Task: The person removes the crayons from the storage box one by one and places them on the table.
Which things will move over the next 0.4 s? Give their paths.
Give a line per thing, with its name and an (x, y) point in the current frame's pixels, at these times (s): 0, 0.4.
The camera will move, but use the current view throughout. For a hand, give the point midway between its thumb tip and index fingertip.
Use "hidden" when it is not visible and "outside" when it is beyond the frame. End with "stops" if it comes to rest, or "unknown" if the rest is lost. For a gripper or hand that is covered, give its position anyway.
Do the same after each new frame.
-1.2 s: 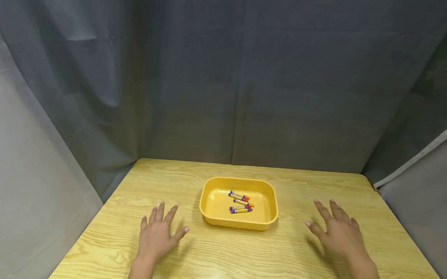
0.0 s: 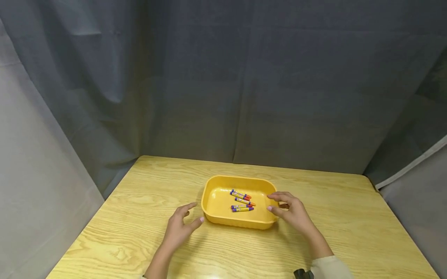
right hand: (273, 200) (263, 198)

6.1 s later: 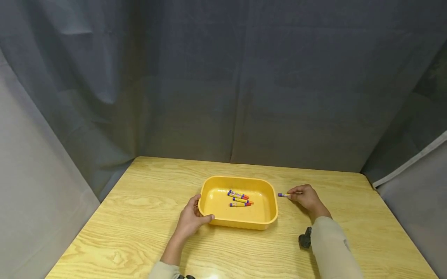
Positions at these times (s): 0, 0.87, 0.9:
right hand: (293, 194) (294, 185) (293, 184)

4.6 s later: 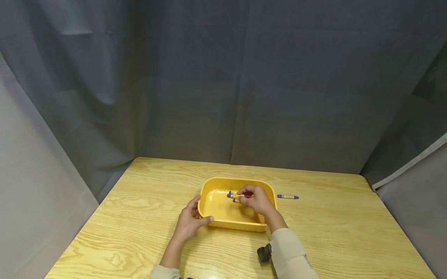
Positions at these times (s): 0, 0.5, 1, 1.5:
red crayon: (240, 196) (245, 196) (256, 197) (274, 197)
right hand: (245, 195) (247, 196) (258, 197) (275, 197)

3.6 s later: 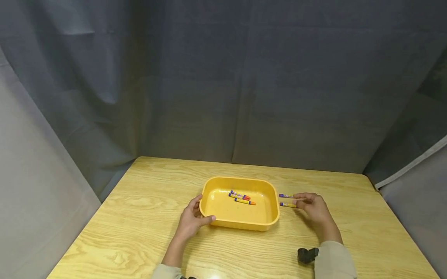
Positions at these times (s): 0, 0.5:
right hand: (298, 196) (286, 190)

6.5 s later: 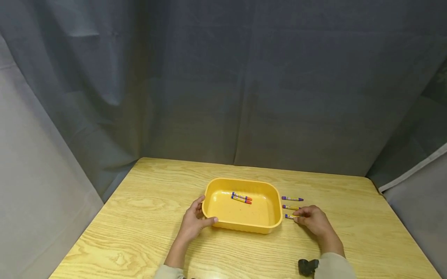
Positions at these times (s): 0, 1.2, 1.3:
right hand: (299, 215) (292, 191) (287, 189)

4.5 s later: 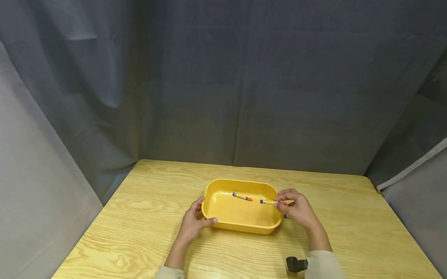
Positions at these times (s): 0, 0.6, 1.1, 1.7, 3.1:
red-orange crayon: (274, 202) (297, 218) (297, 227) stops
right hand: (279, 202) (304, 215) (303, 225) (302, 210) (249, 195)

